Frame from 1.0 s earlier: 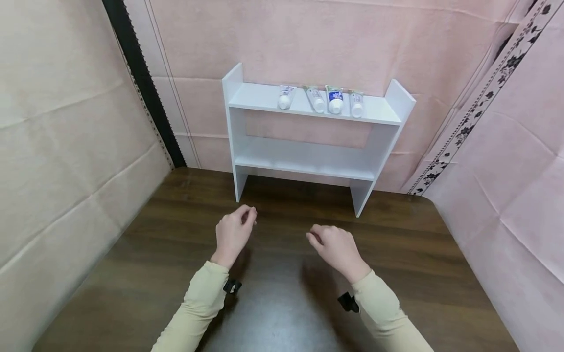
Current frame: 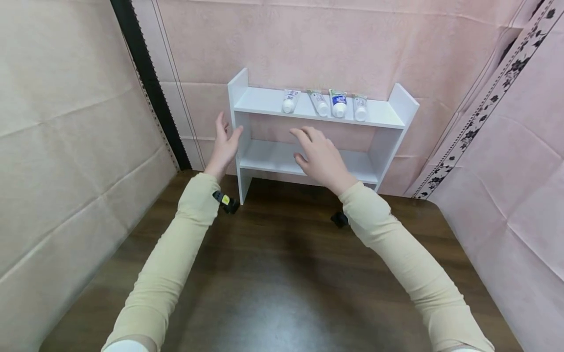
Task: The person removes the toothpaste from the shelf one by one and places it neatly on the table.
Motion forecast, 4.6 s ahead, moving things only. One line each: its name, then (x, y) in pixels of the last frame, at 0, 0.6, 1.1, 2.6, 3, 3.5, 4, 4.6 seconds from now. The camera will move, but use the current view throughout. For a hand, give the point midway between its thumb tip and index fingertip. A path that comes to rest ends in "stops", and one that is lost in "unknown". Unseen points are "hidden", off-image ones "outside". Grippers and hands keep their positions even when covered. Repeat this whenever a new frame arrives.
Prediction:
white toothpaste tube with blue lettering: (290, 100) (290, 100) (283, 107) (298, 152) (290, 221) (276, 241) (272, 243) (272, 246)
left hand: (229, 118) (236, 93) (234, 93) (235, 91) (235, 93) stops
right hand: (291, 143) (278, 105) (282, 109) (298, 162) (287, 220) (274, 251) (267, 256) (292, 184)

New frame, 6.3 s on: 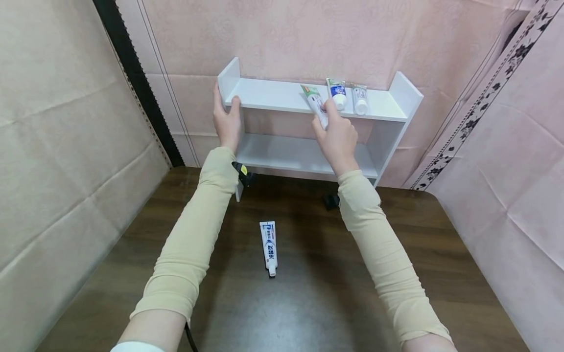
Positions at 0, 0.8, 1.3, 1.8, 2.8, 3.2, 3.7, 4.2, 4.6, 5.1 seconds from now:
white toothpaste tube with green end: (316, 107) (319, 124) (322, 154) (321, 232) (306, 242) stops
right hand: (318, 112) (318, 135) (323, 164) (318, 229) (301, 255) (301, 255) (310, 235) (332, 165) (335, 114) (335, 113)

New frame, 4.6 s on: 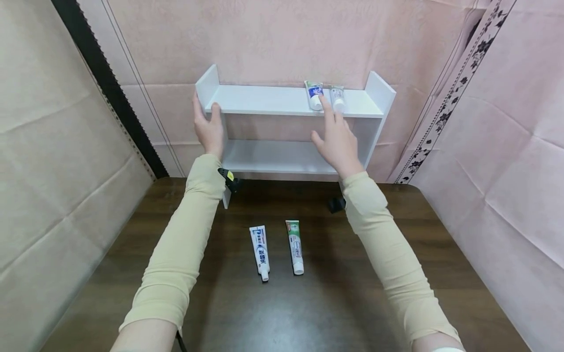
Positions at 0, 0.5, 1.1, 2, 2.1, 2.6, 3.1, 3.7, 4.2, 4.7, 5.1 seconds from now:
blue and green Crest toothpaste tube: (315, 94) (316, 96) (315, 103) (318, 110) (318, 112) (321, 121) (325, 130) (326, 144) (331, 234) (329, 242) (329, 241)
right hand: (314, 114) (314, 113) (313, 109) (317, 116) (317, 118) (320, 130) (324, 140) (325, 159) (331, 234) (324, 249) (326, 248)

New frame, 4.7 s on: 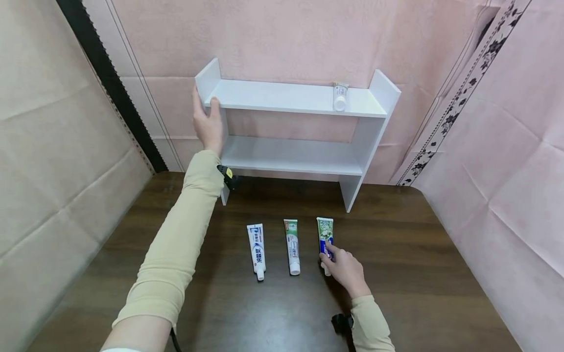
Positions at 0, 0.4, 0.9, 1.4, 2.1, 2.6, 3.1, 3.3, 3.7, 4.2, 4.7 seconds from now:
white toothpaste tube with green end: (340, 97) (340, 97) (340, 97) (340, 97) (340, 97) (337, 99) (334, 102) (335, 104) (338, 110) (345, 147) (357, 219)
right hand: (321, 250) (323, 249) (324, 241) (337, 158) (339, 108) (340, 101) (337, 107) (339, 110) (340, 118) (349, 160) (358, 215)

